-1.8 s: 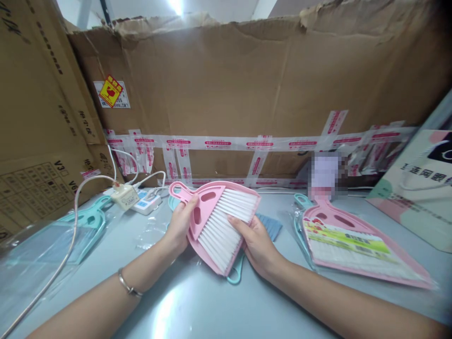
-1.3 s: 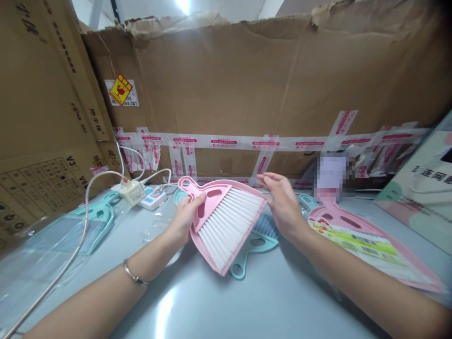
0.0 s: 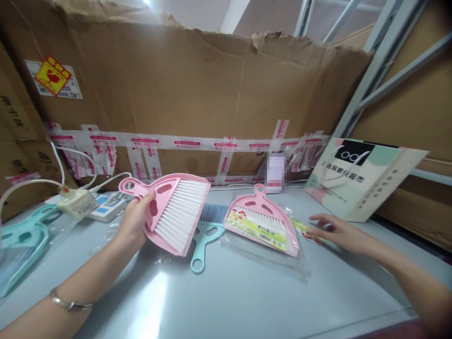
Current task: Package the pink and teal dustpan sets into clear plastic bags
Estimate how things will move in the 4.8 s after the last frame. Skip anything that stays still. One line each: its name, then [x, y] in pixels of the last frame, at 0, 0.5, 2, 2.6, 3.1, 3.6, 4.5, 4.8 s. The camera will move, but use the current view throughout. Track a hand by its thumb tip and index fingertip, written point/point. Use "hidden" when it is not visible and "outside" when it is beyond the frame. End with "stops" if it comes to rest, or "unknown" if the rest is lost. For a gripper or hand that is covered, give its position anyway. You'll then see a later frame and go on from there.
pink dustpan and brush set: [173, 210] [175, 212] [173, 204] [202, 188] [215, 199] [217, 197] [234, 194] [227, 203]
green and yellow label card: [304, 229] hidden [183, 201] [212, 184] [225, 196] [228, 193] [242, 192] [236, 199]
clear plastic bag: [160, 256] [160, 256] [160, 256] [160, 256] [145, 242] [75, 179] [172, 223] [173, 230]
left hand: [155, 193]/[158, 193] [157, 193]/[159, 194] [155, 199]/[162, 192] [131, 207]/[119, 213] [112, 218]/[118, 206] [75, 159]/[71, 144] [147, 204]/[149, 186] [153, 218]/[159, 215]

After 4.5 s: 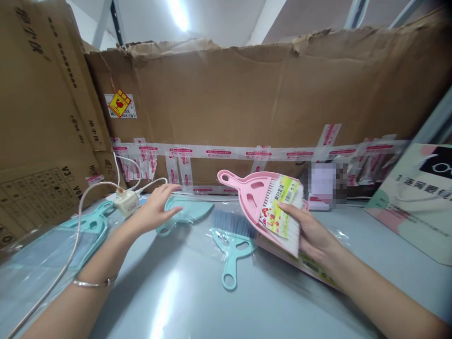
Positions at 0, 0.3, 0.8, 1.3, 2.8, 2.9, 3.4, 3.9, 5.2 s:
pink dustpan and brush set: [270, 207] [261, 216] [243, 242] [241, 243] [252, 215] [251, 217] [249, 221] [245, 216] [227, 222]
green and yellow label card: [280, 206] [273, 213] [255, 237] [248, 243] [265, 228] [263, 231] [260, 235] [247, 224] [228, 221]
clear plastic bag: [205, 231] [204, 237] [208, 193] [203, 199] [240, 206] [240, 207] [245, 217] [244, 215] [227, 226]
left hand: [182, 209]/[183, 192] [185, 222]/[190, 220] [185, 202]/[184, 208] [215, 218]/[213, 227] [209, 209]/[198, 209] [214, 209]/[211, 213] [257, 245]/[255, 235] [242, 237]/[245, 233] [199, 269]/[210, 213]
right hand: [274, 206]/[270, 197] [268, 213]/[262, 205] [251, 231]/[248, 225] [246, 236]/[243, 229] [264, 225]/[262, 215] [262, 226]/[261, 216] [257, 229]/[254, 219] [253, 227]/[250, 221] [261, 236]/[250, 226]

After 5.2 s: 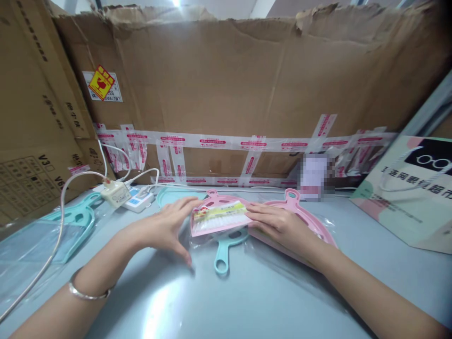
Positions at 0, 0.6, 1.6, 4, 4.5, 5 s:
pink dustpan and brush set: [219, 213] [220, 214] [222, 207] [440, 281] [391, 256] [379, 259]
pre-bagged stack of pink and teal dustpan sets: [305, 222] [305, 222] [305, 222] [404, 282] [373, 263] hidden
green and yellow label card: [220, 212] [221, 216] [218, 204] [421, 269] [383, 252] [425, 301]
green and yellow label card: hidden hidden hidden [307, 232] [288, 230] [216, 225]
clear plastic bag: [219, 217] [220, 217] [222, 209] [443, 286] [393, 262] [380, 261]
left hand: [190, 259]/[202, 204] [202, 215]/[200, 224] [201, 203]/[195, 193] [286, 244]/[288, 242] [273, 220]/[279, 223] [210, 211]/[208, 212]
right hand: [252, 225]/[241, 216] [249, 226]/[239, 231] [246, 217]/[248, 199] [440, 266]/[424, 273] [399, 253]/[404, 253] unknown

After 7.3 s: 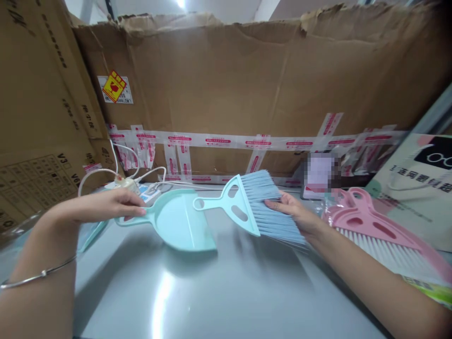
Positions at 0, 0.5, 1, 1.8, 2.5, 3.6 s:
green and yellow label card: hidden [277, 211] [277, 211] [277, 211] [280, 221] [234, 233]
teal brush with blue bristles: [251, 205] [231, 223] [227, 215] [229, 220] [216, 234] [214, 222]
teal dustpan: [199, 211] [227, 231] [229, 227] [233, 223] [219, 238] [217, 224]
right hand: [263, 202]/[257, 196] [246, 217]/[243, 209] [251, 201]/[257, 195] [247, 205]/[245, 201] [277, 225]/[284, 218] [249, 219]/[253, 203]

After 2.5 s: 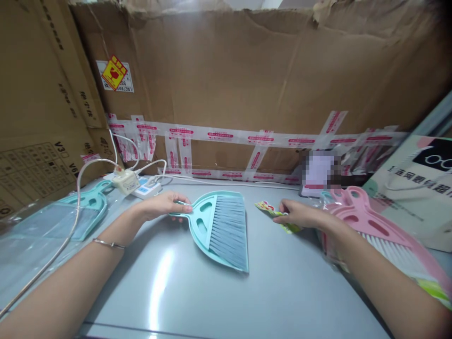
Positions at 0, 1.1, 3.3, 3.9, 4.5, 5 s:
green and yellow label card: [278, 216] [235, 226] [227, 216] [227, 216] [227, 216] [210, 229]
clear plastic bag: hidden hidden [76, 141] [228, 175] [253, 175] [260, 185]
teal brush with blue bristles: [215, 227] [214, 215] [214, 215] [214, 215] [214, 215] [201, 224]
teal dustpan: [219, 231] [218, 217] [218, 217] [218, 217] [218, 217] [203, 229]
left hand: [195, 212]/[190, 215] [232, 222]/[225, 233] [116, 180]/[130, 158] [209, 203]/[213, 184] [196, 202]/[187, 201] [177, 208]/[182, 199]
right hand: [275, 220]/[282, 213] [250, 212]/[253, 197] [234, 190]/[233, 190] [242, 183]/[242, 186] [262, 176]/[263, 177] [276, 182]/[276, 184]

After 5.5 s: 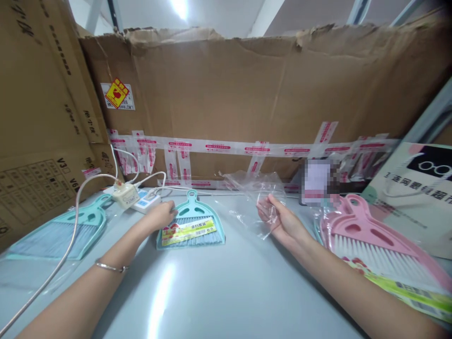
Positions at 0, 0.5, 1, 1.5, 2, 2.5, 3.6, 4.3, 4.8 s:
green and yellow label card: [189, 231] [158, 270] [178, 271] [185, 267] [190, 257] [195, 260] [219, 220] [223, 216] [220, 216]
clear plastic bag: [253, 200] [249, 207] [243, 210] [240, 212] [235, 213] [238, 214] [225, 216] [224, 217] [221, 215]
teal brush with blue bristles: [191, 222] [184, 245] [198, 248] [205, 247] [206, 240] [209, 240] [225, 209] [225, 206] [220, 207]
teal dustpan: [191, 226] [182, 260] [196, 261] [202, 259] [204, 250] [206, 250] [225, 216] [224, 211] [221, 213]
left hand: [176, 210]/[172, 215] [183, 212]/[176, 217] [196, 219]/[189, 223] [201, 218]/[196, 221] [198, 214]/[195, 217] [202, 215]/[196, 215] [203, 209]/[203, 210] [209, 208]/[201, 210] [207, 208]/[194, 204]
right hand: [267, 197]/[267, 199] [266, 201]/[264, 201] [257, 207]/[252, 209] [246, 211]/[238, 213] [236, 237]/[230, 215] [242, 231]/[229, 220] [238, 225]/[227, 213] [233, 229]/[230, 213] [233, 229]/[231, 226]

